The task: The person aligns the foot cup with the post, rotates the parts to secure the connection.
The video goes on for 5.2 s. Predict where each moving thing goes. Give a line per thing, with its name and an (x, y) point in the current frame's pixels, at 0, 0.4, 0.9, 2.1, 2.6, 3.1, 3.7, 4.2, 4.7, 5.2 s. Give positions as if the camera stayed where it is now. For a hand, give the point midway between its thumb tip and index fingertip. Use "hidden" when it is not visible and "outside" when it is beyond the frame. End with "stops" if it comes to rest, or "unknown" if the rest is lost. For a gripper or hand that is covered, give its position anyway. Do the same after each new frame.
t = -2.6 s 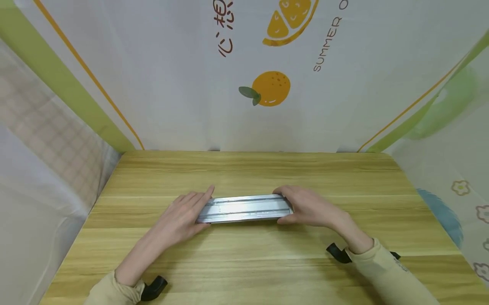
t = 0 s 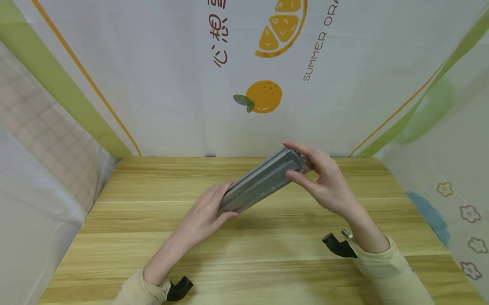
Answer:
left hand: (233, 200) (238, 201) (244, 206) (256, 198) (257, 197) (257, 197) (256, 198) (258, 193) (259, 181) (260, 171)
right hand: (284, 162) (282, 153) (278, 151) (264, 149) (266, 147) (267, 145) (287, 153) (318, 166) (337, 187) (350, 204)

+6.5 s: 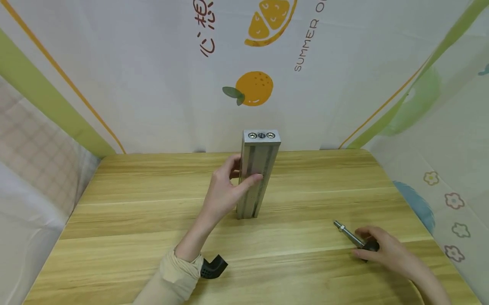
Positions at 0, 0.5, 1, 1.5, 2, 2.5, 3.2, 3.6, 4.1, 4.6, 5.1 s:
black foot cup with threaded stem: (358, 241) (360, 246) (364, 242) (370, 219) (380, 201) (379, 162) (361, 113) (345, 94) (312, 91) (291, 96) (282, 98)
right hand: (352, 243) (355, 251) (356, 243) (359, 217) (362, 192) (372, 152) (371, 94) (355, 70) (316, 60) (286, 65) (270, 69)

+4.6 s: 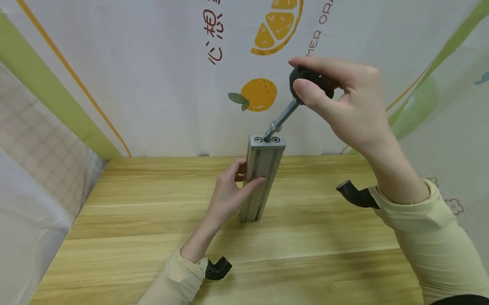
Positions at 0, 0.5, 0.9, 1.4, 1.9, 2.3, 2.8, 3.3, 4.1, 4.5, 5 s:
black foot cup with threaded stem: (296, 102) (287, 104) (278, 105) (272, 107) (274, 104) (274, 104) (275, 106) (280, 107) (277, 109) stops
right hand: (292, 73) (276, 76) (264, 77) (256, 80) (267, 73) (278, 72) (271, 76) (284, 70) (273, 78) (285, 76) (273, 81)

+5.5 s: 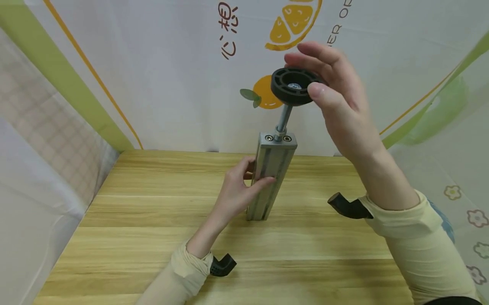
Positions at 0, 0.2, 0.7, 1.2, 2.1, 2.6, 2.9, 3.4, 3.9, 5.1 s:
right hand: (302, 68) (299, 69) (290, 76) (299, 68) (300, 68) (293, 74) (289, 75) (301, 71) (293, 73) (299, 65)

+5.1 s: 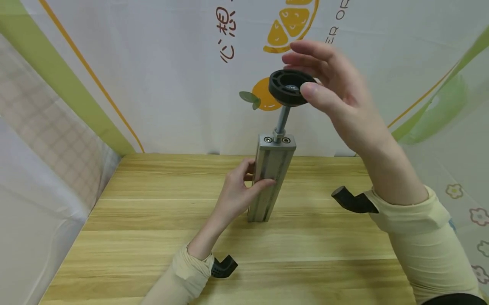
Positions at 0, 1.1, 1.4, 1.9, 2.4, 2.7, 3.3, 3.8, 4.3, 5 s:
right hand: (295, 67) (296, 66) (295, 69) (289, 74) (296, 70) (290, 73) (295, 75) (287, 75) (285, 75) (294, 72)

